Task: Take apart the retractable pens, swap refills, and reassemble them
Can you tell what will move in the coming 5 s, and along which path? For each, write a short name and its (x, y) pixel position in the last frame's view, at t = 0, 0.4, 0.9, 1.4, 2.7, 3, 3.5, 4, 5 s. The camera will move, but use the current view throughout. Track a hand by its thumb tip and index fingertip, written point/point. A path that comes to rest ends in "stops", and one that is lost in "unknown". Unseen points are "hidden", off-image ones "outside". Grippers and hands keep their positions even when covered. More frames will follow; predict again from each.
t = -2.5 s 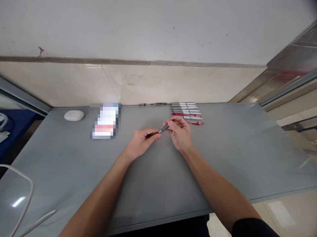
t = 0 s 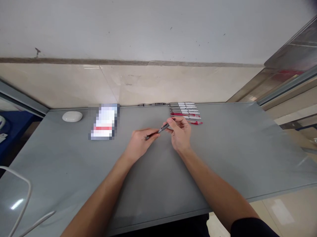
gray retractable pen: (159, 131) (160, 133) (158, 132) (155, 126) (173, 126) (179, 123) stops
left hand: (159, 135)/(161, 134) (159, 137)/(161, 145) (160, 136)/(161, 139) (157, 130)/(157, 128) (150, 132)/(151, 124) (154, 135)/(152, 121) unknown
right hand: (169, 119)/(172, 121) (169, 122)/(170, 121) (169, 121)/(173, 122) (173, 117)/(170, 114) (191, 115)/(187, 117) (201, 119)/(195, 125) (199, 118)/(195, 125) (199, 117)/(194, 125) (202, 117)/(196, 124)

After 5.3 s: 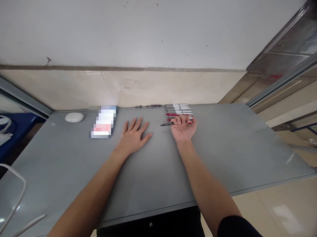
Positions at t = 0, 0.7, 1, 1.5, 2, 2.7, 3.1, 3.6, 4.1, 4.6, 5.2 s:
gray retractable pen: (174, 123) (174, 123) (174, 123) (175, 123) (175, 123) (167, 126) (164, 128) (157, 131) (170, 126) (179, 123) (179, 120)
right hand: (193, 116)/(189, 123) (192, 117)/(189, 123) (192, 117)/(189, 123) (195, 117)/(190, 121) (195, 117)/(189, 122) (188, 115)/(180, 122) (184, 115)/(176, 123) (163, 134)/(157, 129) (173, 126)/(168, 126) (182, 122)/(177, 122) (183, 120)/(178, 121)

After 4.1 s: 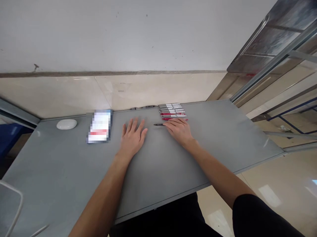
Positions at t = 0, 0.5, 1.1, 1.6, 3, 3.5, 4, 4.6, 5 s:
gray retractable pen: (165, 125) (173, 122) (173, 120) (175, 120) stops
clear pen barrel with clicker: (137, 108) (137, 108) (137, 108) (137, 108) hidden hidden (143, 109) (146, 133) (148, 134)
gray pen grip section: (151, 107) (151, 107) (151, 107) (151, 107) (151, 107) (151, 107) (151, 105) (154, 118) (155, 121)
left hand: (146, 130)/(144, 121) (146, 132)/(145, 124) (147, 132)/(145, 124) (146, 132)/(145, 124) (142, 112)/(145, 108) (141, 111)/(143, 112) (141, 112)/(145, 110) (151, 125)/(152, 124) (153, 128)/(154, 131)
right hand: (168, 125)/(163, 126) (176, 121)/(171, 122) (177, 119)/(172, 120) (169, 122)/(164, 121) (152, 137)/(149, 128) (152, 137)/(148, 128) (151, 136)/(148, 128) (159, 113)/(155, 111) (157, 115)/(156, 114)

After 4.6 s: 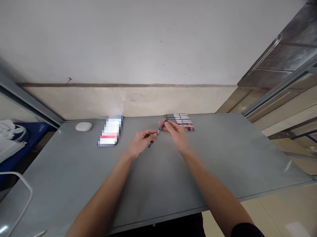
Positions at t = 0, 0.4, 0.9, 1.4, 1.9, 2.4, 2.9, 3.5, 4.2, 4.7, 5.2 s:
clear pen barrel with clicker: (153, 140) (155, 142) (156, 145) (157, 146) (157, 141) (157, 141) (157, 146) stops
left hand: (158, 134)/(160, 133) (160, 137)/(161, 139) (162, 138)/(161, 146) (162, 138)/(163, 145) (162, 139)/(161, 142) (162, 140)/(162, 140) (162, 139)/(163, 147) (163, 140)/(165, 147) (162, 139)/(164, 144) (163, 141)/(161, 141) (162, 139)/(163, 142)
right hand: (167, 123)/(163, 120) (165, 124)/(164, 123) (166, 126)/(167, 125) (166, 125)/(166, 125) (165, 127)/(168, 128) (165, 127)/(168, 127) (166, 127)/(166, 124) stops

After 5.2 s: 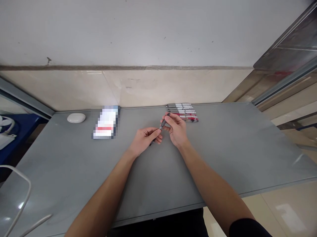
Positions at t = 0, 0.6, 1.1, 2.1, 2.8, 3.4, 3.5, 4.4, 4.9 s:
clear pen barrel with clicker: (156, 138) (156, 135) (155, 139) (155, 142) (155, 144) (151, 143) (151, 142) (146, 136) (147, 136)
gray pen grip section: (164, 122) (163, 123) (164, 122) (165, 122) (166, 121) (171, 114) (175, 110) (155, 111) (156, 112)
black ink refill: hidden hidden hidden hidden (161, 132) (159, 130) (159, 129) (146, 122) (146, 122)
left hand: (162, 131)/(163, 134) (162, 133)/(162, 139) (161, 131)/(164, 134) (162, 133)/(165, 139) (160, 133)/(166, 138) (158, 133)/(162, 132) (158, 133)/(161, 132) (147, 127)/(149, 124) (147, 127)/(149, 124)
right hand: (166, 117)/(167, 115) (165, 117)/(167, 116) (167, 117)/(167, 114) (167, 118)/(165, 115) (169, 117)/(167, 113) (175, 110)/(175, 106) (179, 106)/(178, 103) (153, 112)/(151, 111) (157, 112)/(154, 112)

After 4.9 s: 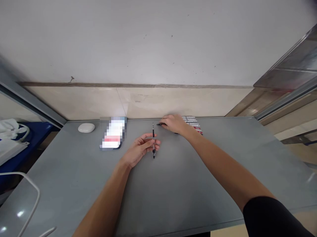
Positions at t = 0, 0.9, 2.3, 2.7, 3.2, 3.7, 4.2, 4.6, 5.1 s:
clear pen barrel with clicker: (154, 149) (154, 149) (155, 147) (159, 149) (159, 151) (161, 147) (157, 145) (156, 144) (155, 143)
black ink refill: (154, 135) (154, 135) (158, 134) (167, 140) (169, 141) (173, 136) (177, 139) (174, 144) (175, 145)
left hand: (155, 140)/(157, 137) (155, 140)/(156, 137) (159, 140)/(160, 136) (165, 147)/(165, 142) (166, 145)/(167, 146) (167, 147)/(168, 145) (159, 138)/(162, 140) (157, 137)/(159, 137) (157, 139)/(159, 135)
right hand: (163, 124)/(160, 124) (165, 122)/(164, 122) (171, 132)/(169, 131) (172, 135)/(172, 134) (173, 137)/(174, 135) (181, 130)/(182, 129) (182, 130)/(180, 128) (177, 134)/(173, 131) (177, 135)/(173, 132)

